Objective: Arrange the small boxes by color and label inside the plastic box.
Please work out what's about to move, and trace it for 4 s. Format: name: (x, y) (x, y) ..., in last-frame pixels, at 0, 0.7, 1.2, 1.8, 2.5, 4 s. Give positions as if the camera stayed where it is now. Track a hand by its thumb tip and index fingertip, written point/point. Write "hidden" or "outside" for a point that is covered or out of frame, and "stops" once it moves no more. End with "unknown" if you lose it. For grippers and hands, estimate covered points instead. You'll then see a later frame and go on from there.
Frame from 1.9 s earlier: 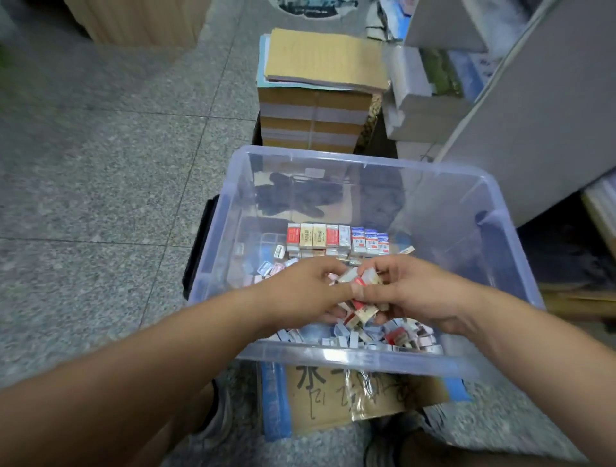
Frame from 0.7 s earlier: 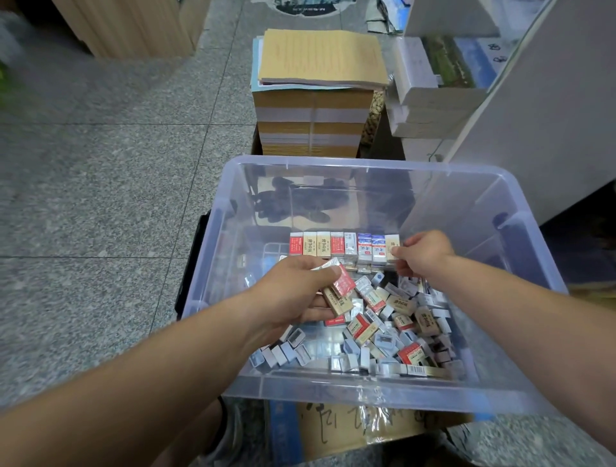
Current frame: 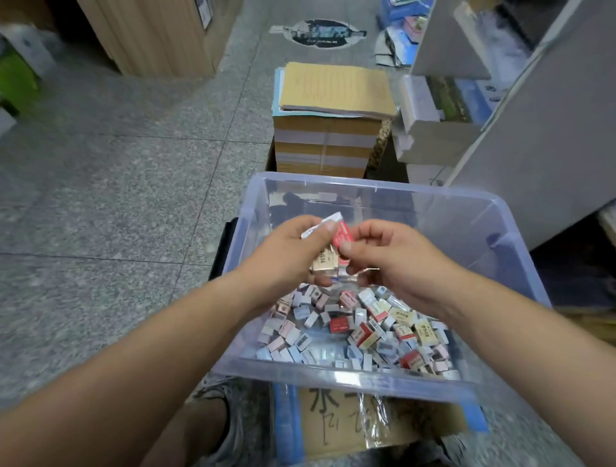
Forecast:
red eraser box: (342, 236) (307, 251) stops
white and pale blue eraser box: (323, 225) (268, 195) (280, 200) (329, 252) hidden (314, 249)
beige eraser box: (325, 258) (276, 228) (289, 228) (286, 216) (297, 219) (329, 251)
left hand: (332, 224)/(340, 236) (265, 198)/(273, 196) (279, 201)/(284, 196) (277, 218)/(293, 188) (285, 214)/(295, 197) (274, 218)/(255, 201)
right hand: (338, 250)/(337, 248) (307, 260)/(313, 260) (303, 199)/(289, 223) (326, 257)/(329, 253) (311, 227)/(300, 232) (346, 308)/(349, 300)

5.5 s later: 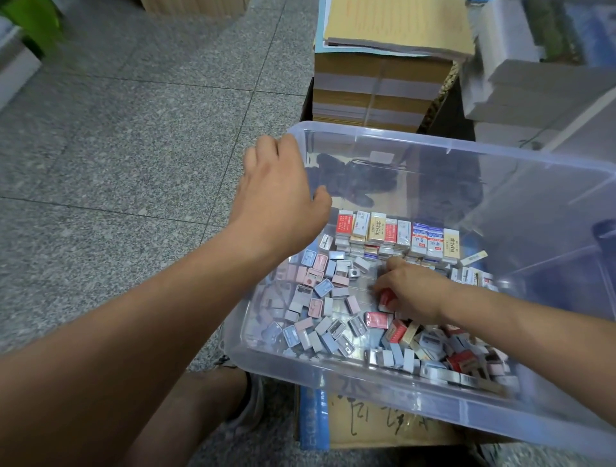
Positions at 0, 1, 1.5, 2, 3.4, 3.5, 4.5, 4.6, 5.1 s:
red and cream eraser box: hidden hidden hidden (411, 258) (391, 225) stops
red eraser box: hidden hidden hidden (398, 282) (378, 257) (385, 257) (408, 231) stops
red eraser box: hidden hidden hidden hidden hidden (370, 248) (390, 252) (391, 256) (437, 237)
left hand: (319, 181)/(296, 154) (320, 182)/(295, 150) (321, 182)/(297, 148) (392, 273)/(381, 264) (383, 261)/(374, 264) (391, 262)/(377, 263) (397, 262)/(383, 260) (400, 270)/(384, 265) (392, 276)/(380, 273)
right hand: (393, 301)/(370, 294) (385, 348)/(377, 331) (380, 335)/(393, 325) (395, 282)/(403, 293) (394, 218)/(395, 236) (387, 245)/(388, 267) (410, 216)/(407, 237) (393, 236)/(387, 262) (436, 239)/(429, 233)

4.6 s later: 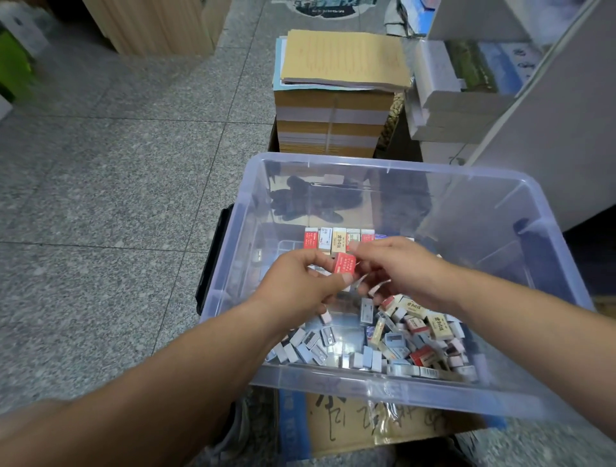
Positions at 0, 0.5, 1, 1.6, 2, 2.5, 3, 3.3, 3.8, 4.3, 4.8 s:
red eraser box: (345, 265) (391, 245) (381, 244) stops
beige eraser box: hidden hidden hidden hidden hidden hidden (365, 341) (366, 341) (358, 338) (351, 344) (352, 350)
left hand: (354, 276)/(341, 274) (349, 283)/(339, 281) (351, 294)/(346, 291) (391, 339)/(382, 303) (385, 340)/(375, 298) (374, 327)/(375, 304) (371, 343)/(378, 322) (373, 345)/(374, 322) (359, 340)/(361, 333) (352, 347)/(351, 339) (357, 351)/(360, 332)
right hand: (347, 247)/(345, 270) (393, 247)/(386, 242) (390, 241)/(409, 256) (530, 272)/(553, 239) (525, 267)/(555, 237) (524, 269)/(554, 238) (520, 268)/(549, 234) stops

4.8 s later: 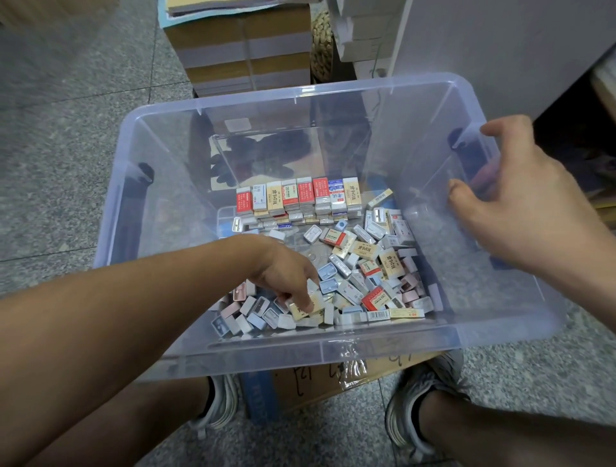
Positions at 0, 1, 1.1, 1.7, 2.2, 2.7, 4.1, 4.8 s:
beige eraser box: (307, 306) (315, 301) (314, 297) (311, 233) (328, 235) (341, 190) (335, 188) hidden
beige eraser box: hidden hidden hidden (281, 232) (287, 239) (256, 222) (258, 209) (231, 178)
white and pale blue eraser box: hidden hidden hidden hidden hidden hidden (249, 210) (214, 186)
blue, white and red eraser box: hidden hidden hidden hidden hidden hidden (242, 213) (199, 189)
left hand: (310, 307)/(316, 287) (308, 320)/(323, 309) (305, 317)/(321, 307) (293, 262)/(308, 240) (317, 262)/(330, 227) (289, 240)/(287, 217) (284, 226)/(275, 197) (253, 198)/(241, 172)
right hand: (449, 184)/(481, 135) (449, 183)/(480, 133) (451, 184)/(482, 134) (460, 182)/(483, 140) (330, 198)/(331, 215) (342, 197)/(352, 189) (363, 203)/(361, 199) (250, 186)/(250, 192)

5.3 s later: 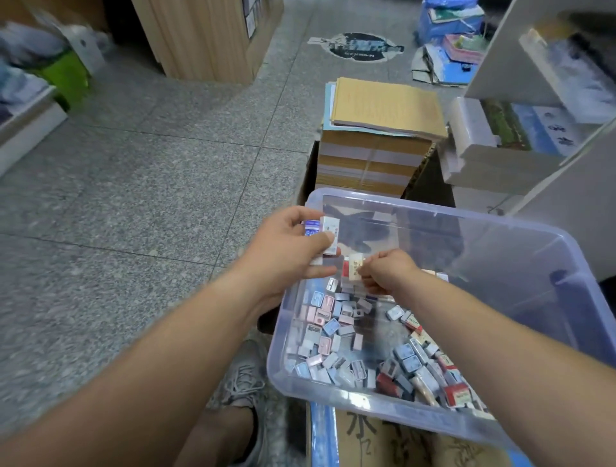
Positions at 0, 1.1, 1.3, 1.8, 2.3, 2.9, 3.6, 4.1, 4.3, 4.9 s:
white and pale blue eraser box: (330, 235) (366, 234) (374, 268) (364, 266) stops
blue, white and red eraser box: (313, 229) (327, 228) (333, 235) (352, 244) (375, 258) (379, 265) stops
left hand: (333, 239)/(330, 221) (336, 233)/(340, 224) (332, 242)/(339, 225) (354, 248)/(350, 238) (334, 222)/(333, 227) (327, 246)/(312, 215) (322, 245)/(309, 218) stops
right hand: (360, 276)/(363, 269) (362, 234)/(364, 242) (369, 273)/(374, 275) (370, 257)/(379, 272) (379, 276)/(379, 270) (371, 268)/(383, 283) (312, 335)/(317, 303) (324, 359)/(319, 315) (340, 364)/(331, 324) (414, 285)/(432, 288)

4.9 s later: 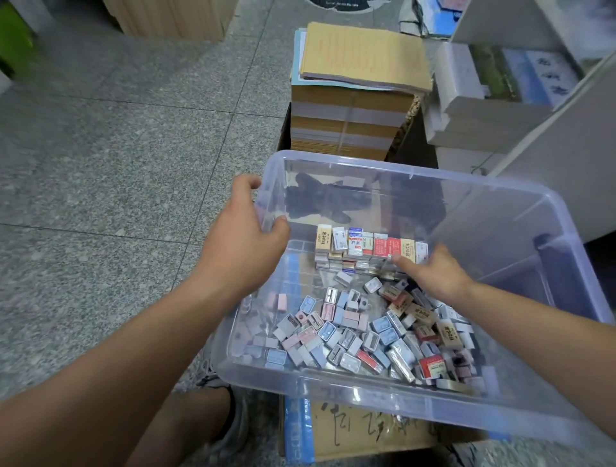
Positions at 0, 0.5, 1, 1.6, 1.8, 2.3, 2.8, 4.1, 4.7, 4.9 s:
red and cream eraser box: (368, 244) (368, 244) (361, 242) (333, 239) stops
red eraser box: (380, 246) (380, 246) (373, 244) (345, 241) stops
red eraser box: (394, 247) (394, 247) (387, 246) (359, 243) stops
beige eraser box: (408, 250) (408, 250) (401, 249) (372, 247) stops
white eraser box: (422, 252) (422, 252) (414, 250) (386, 246) stops
beige eraser box: (324, 237) (324, 237) (318, 235) (293, 232) stops
white and pale blue eraser box: (340, 239) (340, 239) (333, 237) (304, 236) stops
blue, white and red eraser box: (355, 241) (355, 241) (349, 240) (320, 237) stops
red and cream eraser box: (394, 295) (394, 295) (394, 295) (394, 295) (394, 295) (394, 295) (407, 303) (382, 364) (363, 361) (361, 362)
left hand: (282, 216)/(267, 183) (283, 214)/(267, 183) (284, 215)/(266, 183) (285, 214)/(266, 180) (284, 220)/(263, 186) (401, 266)/(402, 255) (390, 296)/(400, 297) (377, 366)/(387, 351) (358, 370)/(369, 349) (354, 367)/(365, 351)
right hand: (393, 256)/(413, 258) (383, 268)/(392, 257) (377, 271)/(380, 260) (354, 270)/(358, 260) (377, 272)/(391, 262) (558, 283)/(598, 277) (547, 276)/(587, 288) (550, 275)/(585, 290) stops

